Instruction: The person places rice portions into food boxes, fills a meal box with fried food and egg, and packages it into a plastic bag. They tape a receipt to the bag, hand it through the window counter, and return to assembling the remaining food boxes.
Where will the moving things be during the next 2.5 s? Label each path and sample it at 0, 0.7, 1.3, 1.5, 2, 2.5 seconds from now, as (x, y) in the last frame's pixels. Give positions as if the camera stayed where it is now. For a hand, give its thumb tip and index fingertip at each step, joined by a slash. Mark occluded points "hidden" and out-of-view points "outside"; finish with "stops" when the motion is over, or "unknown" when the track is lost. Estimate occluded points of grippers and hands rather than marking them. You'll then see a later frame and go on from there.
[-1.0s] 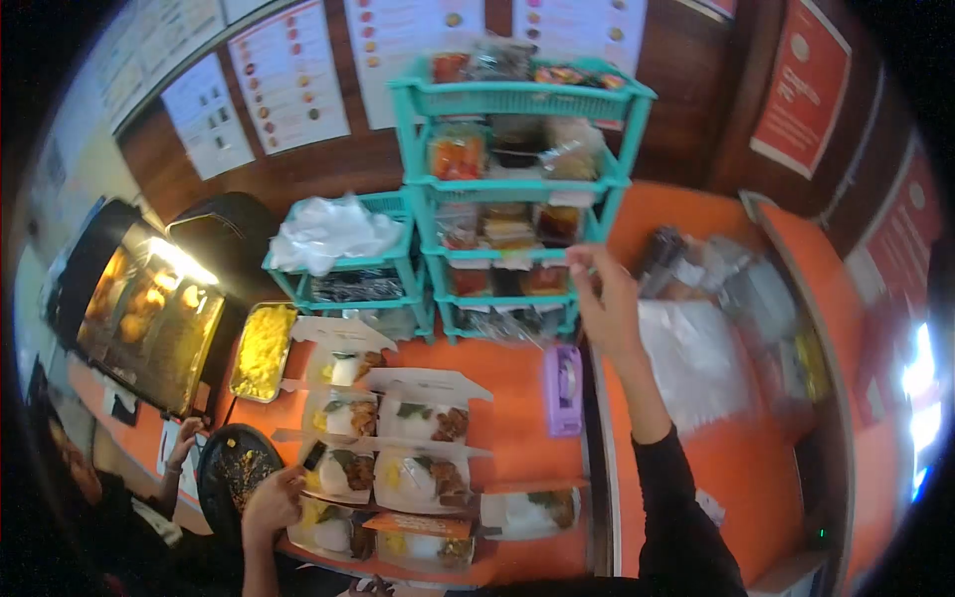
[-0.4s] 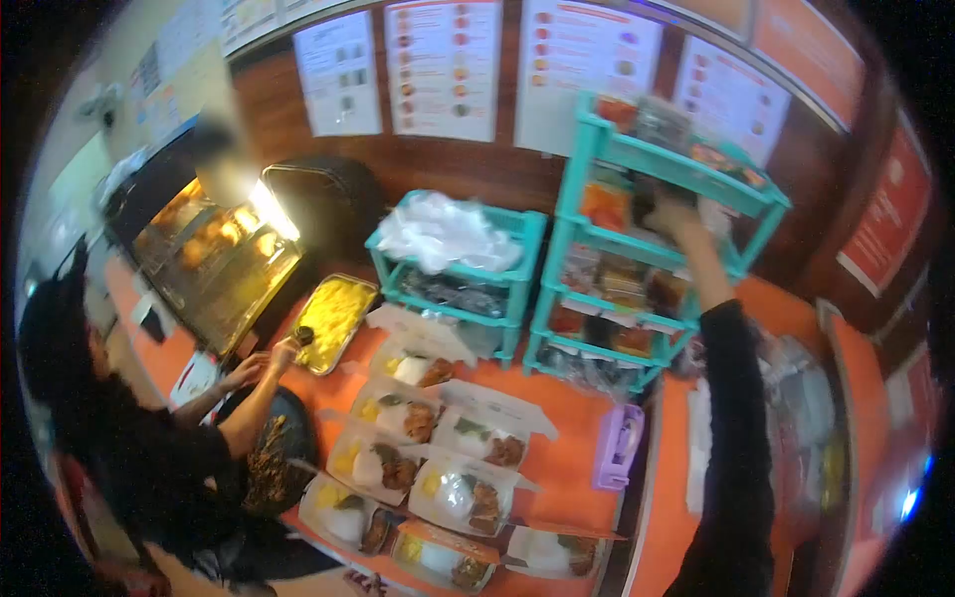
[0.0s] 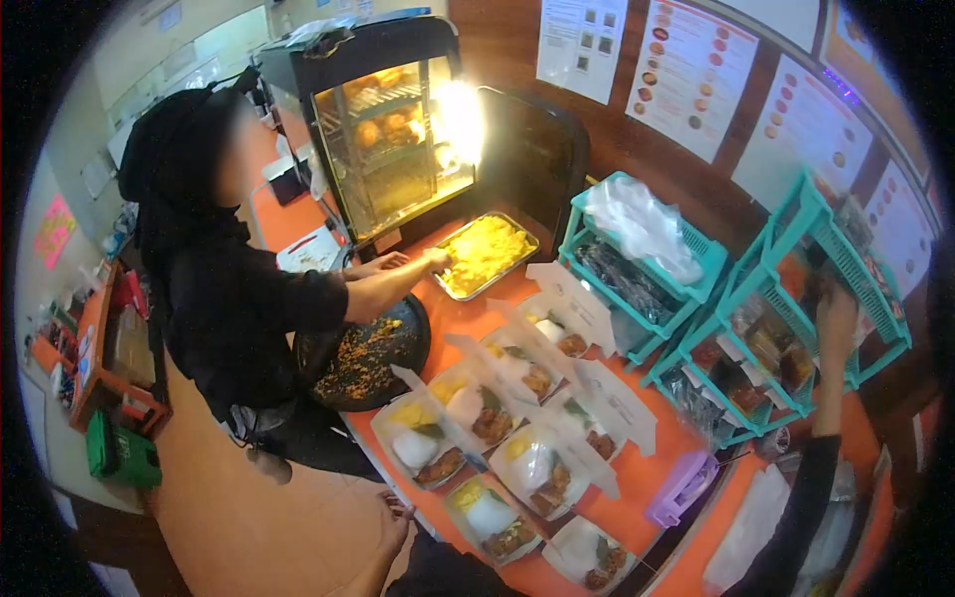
bunch of dark sauce packets: (819, 291) (428, 579) (398, 574) (397, 569) (379, 556) (350, 531)
small dark sauce packet: hidden hidden hidden (525, 581) (447, 536) hidden
left hand: (414, 508)/(393, 495) outside/(499, 523) (411, 576)/(438, 547) (421, 580)/(446, 550) (396, 567)/(403, 512) (372, 524)/(376, 495)
right hand: (828, 291)/(830, 276) (463, 569)/(435, 555) (443, 570)/(445, 566) (522, 577)/(520, 572) (464, 537)/(458, 527) (368, 531)/(366, 519)

